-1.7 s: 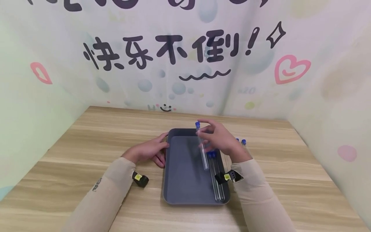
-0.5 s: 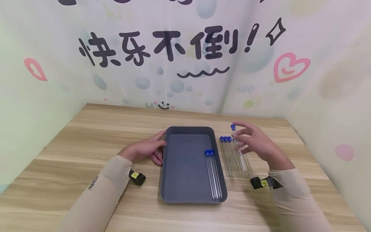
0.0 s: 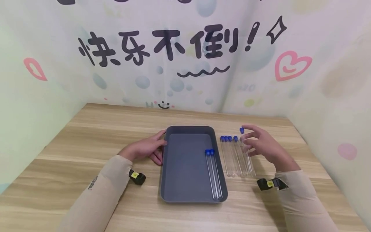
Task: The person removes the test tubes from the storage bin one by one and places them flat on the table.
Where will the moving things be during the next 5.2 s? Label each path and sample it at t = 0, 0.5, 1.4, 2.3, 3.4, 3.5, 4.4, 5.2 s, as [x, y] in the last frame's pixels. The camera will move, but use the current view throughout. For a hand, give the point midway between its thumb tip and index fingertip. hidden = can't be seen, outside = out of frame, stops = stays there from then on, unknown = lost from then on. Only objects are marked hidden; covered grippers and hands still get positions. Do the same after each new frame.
clear test tube with blue cap: [248, 153] [253, 153] [255, 157] [251, 159] stops
right hand: [242, 133] [248, 135] [249, 141] [249, 140] [234, 139] [232, 139] [209, 138] [198, 141]

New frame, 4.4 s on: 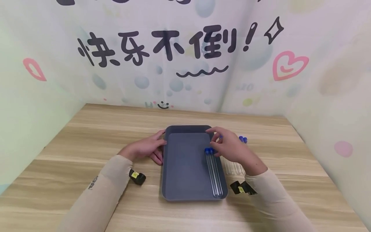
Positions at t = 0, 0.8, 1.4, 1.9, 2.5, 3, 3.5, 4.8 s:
clear test tube with blue cap: [217, 171] [215, 172] [210, 172] [210, 173] [205, 173] [199, 172] [198, 174] [201, 171]
clear test tube with blue cap: [212, 172] [212, 172] [206, 174] [205, 174] [200, 174] [194, 173] stops
right hand: [208, 137] [197, 141] [193, 140] [192, 147] [191, 154] [189, 154] [191, 152] [189, 156]

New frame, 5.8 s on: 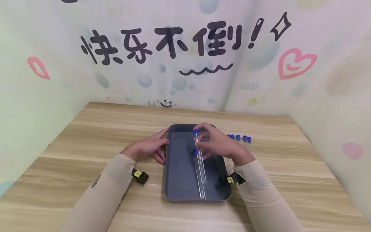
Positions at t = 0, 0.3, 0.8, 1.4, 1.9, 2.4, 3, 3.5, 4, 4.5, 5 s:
clear test tube with blue cap: [201, 157] [202, 153] [206, 146] [217, 139] [231, 140] [240, 143] [250, 146] [256, 148] [259, 150] [261, 152] [262, 155]
right hand: [193, 138] [196, 133] [202, 126] [214, 119] [229, 120] [239, 125] [249, 129] [253, 131] [256, 134] [257, 136] [255, 140]

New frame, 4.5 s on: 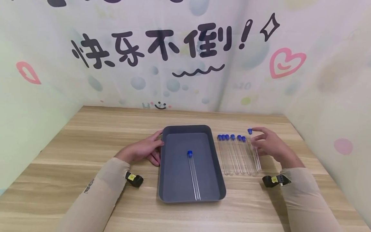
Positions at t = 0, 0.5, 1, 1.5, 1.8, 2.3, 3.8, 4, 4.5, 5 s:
right hand: [250, 135] [249, 139] [249, 141] [249, 141] [250, 137] [246, 135] [221, 132] [218, 132] [205, 129] [197, 128]

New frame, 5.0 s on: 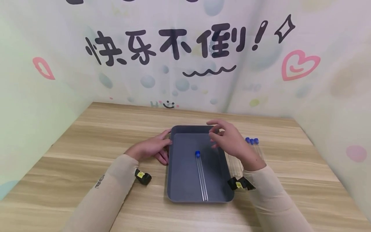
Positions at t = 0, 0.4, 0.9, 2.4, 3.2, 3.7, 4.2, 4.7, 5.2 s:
right hand: [207, 129] [201, 129] [198, 134] [194, 149] [195, 156] [196, 157] [195, 159] stops

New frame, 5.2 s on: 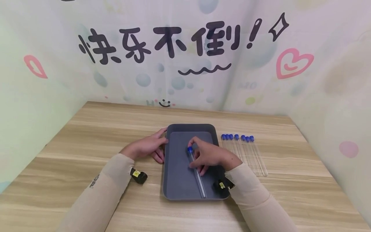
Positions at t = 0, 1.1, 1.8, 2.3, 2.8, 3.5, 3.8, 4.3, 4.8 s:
clear test tube with blue cap: [197, 172] [201, 158] [211, 151] [212, 148] [221, 148] [242, 148] [246, 149] [255, 148] [261, 150]
right hand: [188, 157] [194, 140] [205, 132] [207, 130] [217, 128] [237, 129] [242, 132] [252, 131] [257, 132]

